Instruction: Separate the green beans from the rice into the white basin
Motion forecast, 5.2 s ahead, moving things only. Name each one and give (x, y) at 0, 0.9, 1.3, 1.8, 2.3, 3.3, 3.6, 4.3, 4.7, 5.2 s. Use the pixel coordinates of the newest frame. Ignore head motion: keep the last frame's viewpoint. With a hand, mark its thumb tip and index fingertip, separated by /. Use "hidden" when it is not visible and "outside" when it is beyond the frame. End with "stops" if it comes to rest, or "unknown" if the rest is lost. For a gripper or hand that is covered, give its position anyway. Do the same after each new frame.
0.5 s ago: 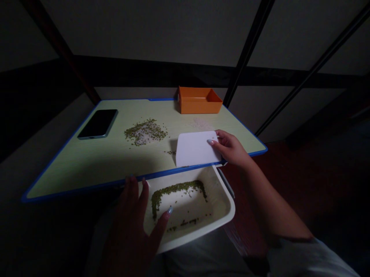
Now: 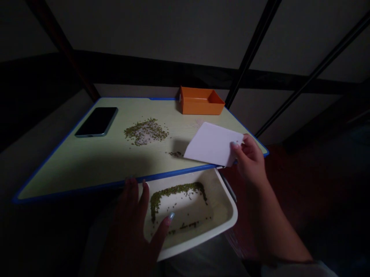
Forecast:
white plastic scraper: (213, 144) (194, 172) (201, 171) (203, 168) (208, 168) (206, 182) (210, 176) (198, 170) (198, 168) (198, 163)
right hand: (232, 143)/(233, 146) (215, 185)/(206, 188) (220, 183)/(211, 185) (221, 180)/(213, 180) (223, 176)/(216, 176) (222, 186)/(218, 188) (223, 183)/(218, 185) (218, 180)/(209, 182) (218, 177)/(210, 179) (218, 174)/(207, 171)

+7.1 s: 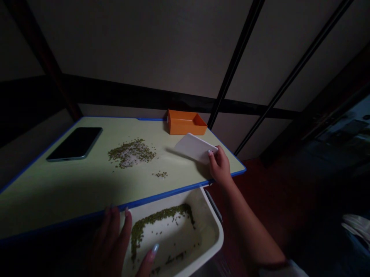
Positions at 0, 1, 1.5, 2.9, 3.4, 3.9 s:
white plastic scraper: (196, 148) (176, 164) (174, 166) (161, 171) (169, 165) (183, 150)
right hand: (209, 152)/(211, 156) (190, 160)/(193, 164) (188, 162)/(190, 167) (178, 179)/(169, 175) (186, 172)/(177, 167) (195, 158)/(189, 152)

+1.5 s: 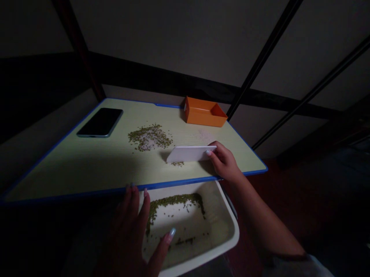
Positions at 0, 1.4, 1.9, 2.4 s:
white plastic scraper: (191, 154) (178, 157) (186, 152) (200, 139)
right hand: (207, 152)/(208, 157) (195, 168)/(186, 162) (203, 161)/(194, 156) (212, 148)/(205, 142)

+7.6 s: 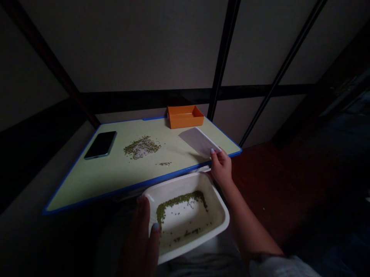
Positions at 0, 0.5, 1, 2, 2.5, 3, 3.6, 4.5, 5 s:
white plastic scraper: (199, 142) (201, 148) (192, 147) (182, 141) (185, 146) (188, 148) (189, 150) (189, 152) (186, 149)
white rectangular basin: (184, 214) (187, 221) (183, 215) (174, 203) (175, 203) (173, 204) (172, 204) (172, 209) (174, 204)
left hand: (153, 226)/(147, 202) (155, 231)/(150, 205) (151, 225)/(150, 200) (150, 200)/(147, 183) (152, 201)/(146, 184) (154, 202)/(146, 184) (155, 201)/(146, 185) (155, 204)/(146, 187) (152, 202)/(145, 185)
right hand: (211, 150)/(207, 151) (214, 157)/(210, 157) (205, 156)/(199, 155) (193, 145)/(191, 148) (197, 144)/(196, 148) (198, 143)/(197, 145) (199, 145)/(199, 147) (197, 147)/(200, 150) (197, 144)/(197, 148)

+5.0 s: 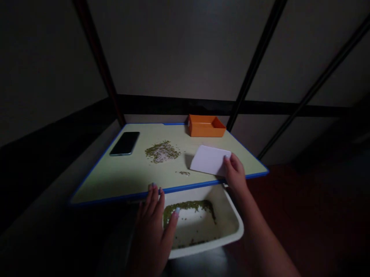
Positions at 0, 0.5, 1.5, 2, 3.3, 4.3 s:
white plastic scraper: (210, 160) (215, 163) (205, 186) (202, 184) (202, 180) hidden
left hand: (172, 212)/(166, 191) (172, 213)/(166, 190) (175, 215)/(167, 190) (175, 215)/(168, 190) (175, 215)/(167, 190) (176, 225)/(164, 195)
right hand: (224, 157)/(222, 160) (231, 162)/(229, 169) (225, 196)/(214, 190) (221, 194)/(210, 187) (221, 193)/(207, 183) unknown

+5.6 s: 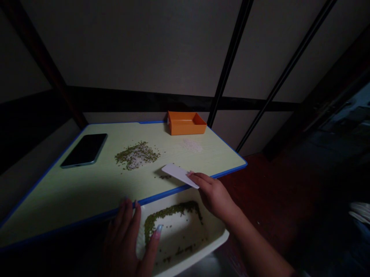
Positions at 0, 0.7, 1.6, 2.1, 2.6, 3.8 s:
white plastic scraper: (180, 175) (190, 156) (203, 164) (204, 167) (199, 177) (196, 173)
right hand: (199, 186)/(185, 177) (203, 158)/(196, 159) (212, 164)/(207, 169) (213, 166)/(208, 171) (209, 175)/(200, 177) (211, 175)/(200, 173)

